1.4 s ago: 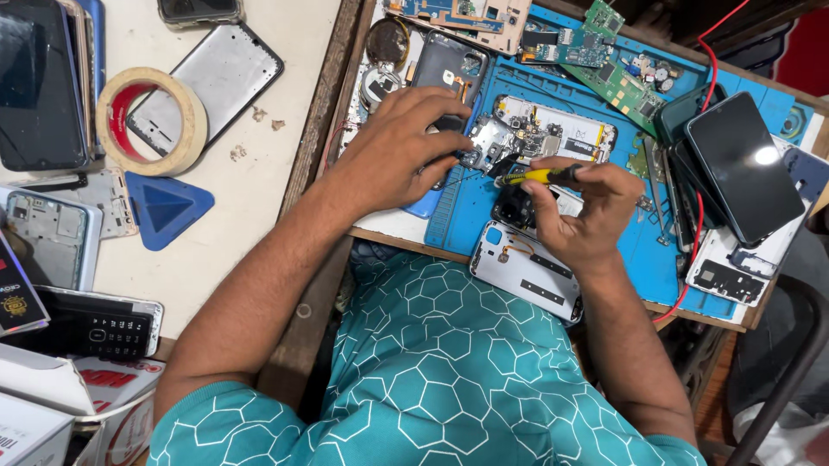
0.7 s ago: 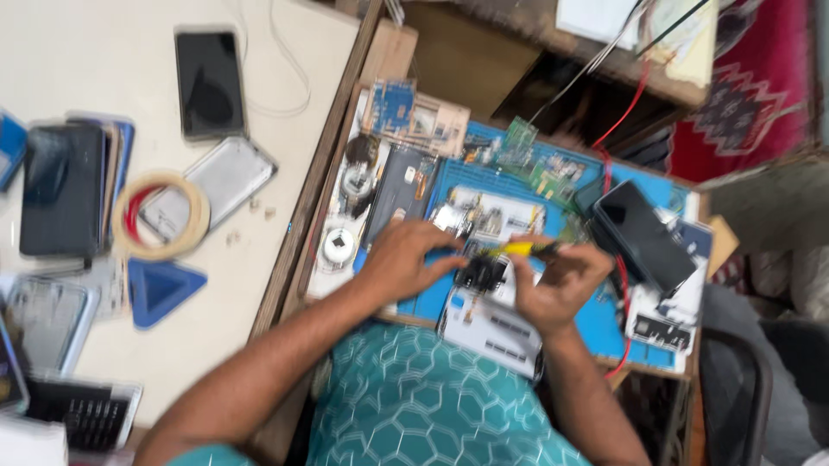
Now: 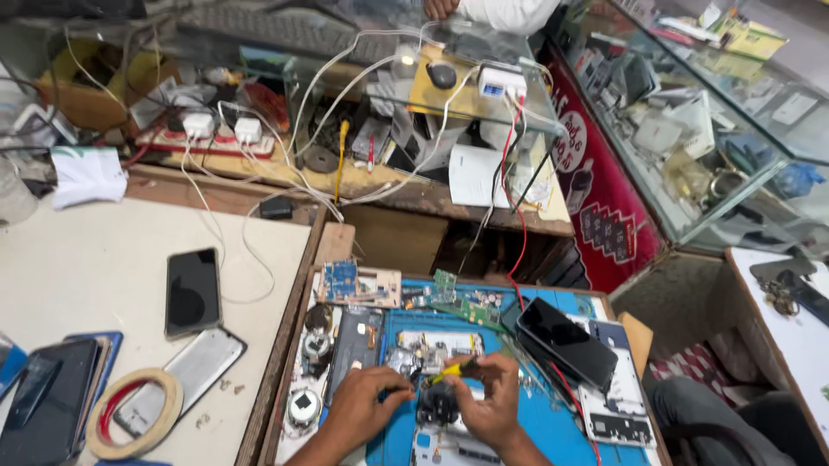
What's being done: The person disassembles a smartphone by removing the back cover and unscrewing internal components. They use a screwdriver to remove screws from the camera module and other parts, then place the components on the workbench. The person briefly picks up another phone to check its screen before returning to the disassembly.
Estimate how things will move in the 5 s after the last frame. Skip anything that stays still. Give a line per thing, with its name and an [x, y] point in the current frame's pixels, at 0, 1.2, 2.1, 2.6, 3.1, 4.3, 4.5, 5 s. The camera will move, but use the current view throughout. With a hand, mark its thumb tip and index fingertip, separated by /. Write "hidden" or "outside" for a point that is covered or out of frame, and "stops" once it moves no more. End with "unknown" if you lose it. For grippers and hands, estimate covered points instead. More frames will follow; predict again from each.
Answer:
yellow and black screwdriver: [455, 370] [452, 377] [476, 379] [481, 369] [462, 373] [456, 381] stops
left hand: [411, 394]/[408, 390] [410, 402]/[405, 397] [416, 412]/[412, 404] [415, 405]/[416, 395] [404, 405]/[407, 396] [408, 402]/[409, 393] stops
right hand: [450, 377]/[478, 358] [445, 388]/[475, 368] [466, 385]/[505, 371] [476, 372]/[510, 358] [452, 376]/[485, 356] [446, 392]/[480, 376] stops

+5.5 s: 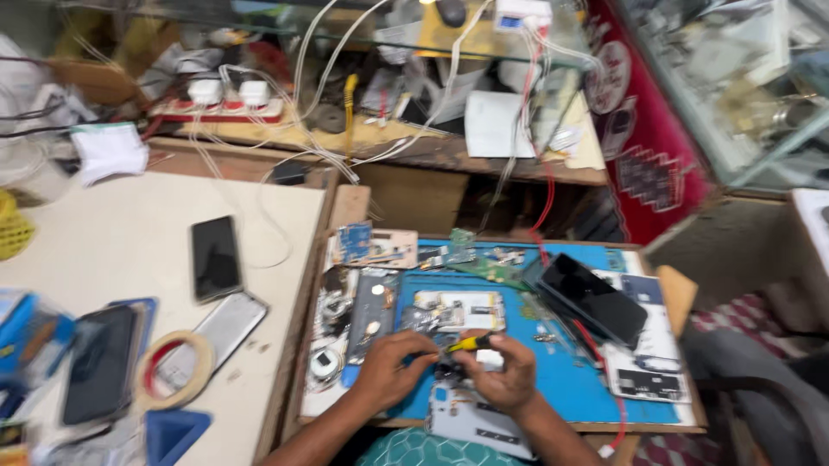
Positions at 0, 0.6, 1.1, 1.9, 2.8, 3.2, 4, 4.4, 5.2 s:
yellow and black screwdriver: [470, 343] [499, 373] [480, 370] [448, 375] [464, 350] [455, 363] [515, 336] [556, 342] [517, 331]
black smartphone in clear case: [215, 258] [215, 258] [215, 258] [215, 258] [215, 258] [215, 258] [215, 258] [212, 242] [233, 294]
left hand: [433, 359]/[433, 353] [425, 387]/[446, 377] [418, 376]/[445, 377] [405, 377]/[437, 370] [408, 371]/[445, 365] [413, 366]/[448, 364] [375, 328]/[385, 304] [281, 268]/[229, 234] [249, 315]/[198, 264]
right hand: [458, 355]/[494, 335] [489, 381]/[524, 362] [470, 383]/[498, 363] [443, 390]/[456, 364] [453, 372]/[466, 345] [453, 369]/[462, 345] [508, 343]/[536, 327] [546, 337]/[540, 321] [517, 352]/[510, 320]

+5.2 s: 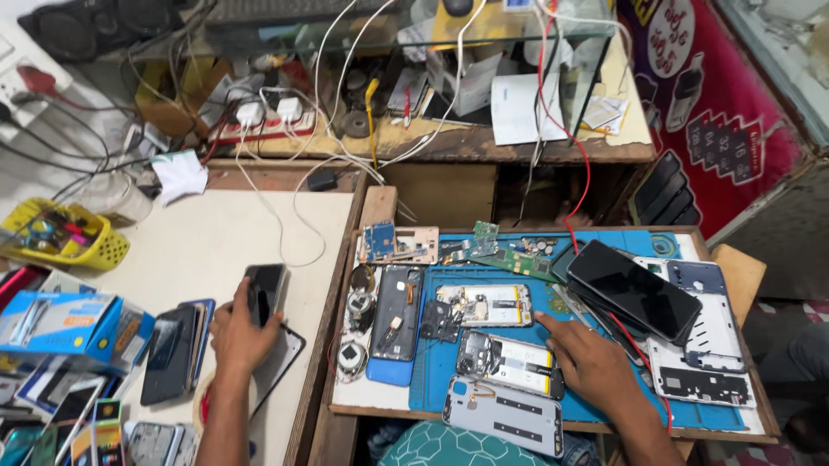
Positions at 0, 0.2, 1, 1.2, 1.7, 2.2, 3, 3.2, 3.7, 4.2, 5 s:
yellow and black screwdriver: [549, 324] [552, 325] [563, 329] [566, 330] [569, 330] [566, 325] [573, 333] stops
black smartphone in clear case: [264, 294] [259, 334] [216, 395] stops
white charging cable: [312, 261] [312, 261] [312, 261] [306, 267] [344, 161] [339, 173] stops
wooden work board with blue mat and phone parts: [541, 330] [541, 330] [541, 330] [541, 330] [541, 330] [541, 330] [541, 330] [532, 324] [543, 319] [541, 312] [506, 279]
left hand: [288, 312]/[242, 268] [271, 372]/[239, 309] [309, 342]/[290, 286] [306, 272]/[299, 246] [373, 166]/[364, 152] [417, 170]/[415, 175] [388, 211]/[379, 208] [352, 236]/[348, 232] [339, 310]/[337, 299] [346, 309]/[342, 306] [322, 267]/[318, 267]
right hand: [549, 345]/[539, 312] [549, 349]/[540, 314] [560, 343]/[550, 317] [566, 346]/[562, 318] [568, 345]/[566, 323] [570, 344]/[569, 321] [710, 330]/[727, 319] [740, 346]/[769, 334] [724, 315]/[747, 313] [702, 299]/[718, 297] [666, 266]/[669, 262]

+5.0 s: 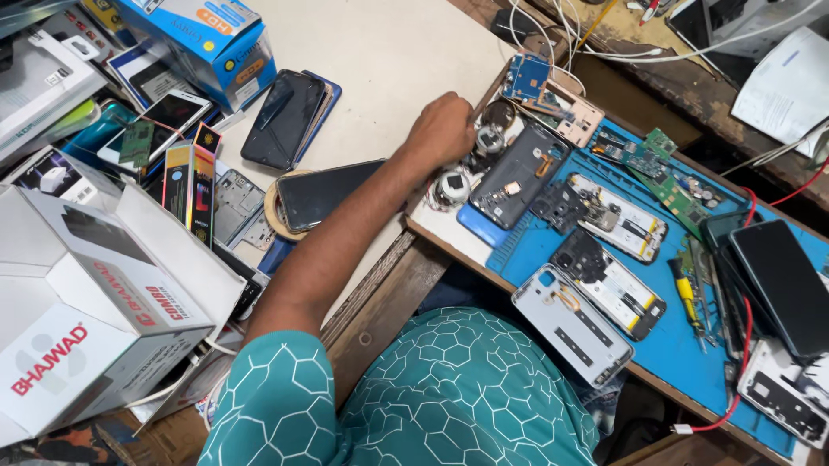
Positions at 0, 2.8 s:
wooden work board with blue mat and phone parts: [641, 259] [474, 138]
right hand: [817, 351]/[810, 346] [581, 193]/[597, 178]

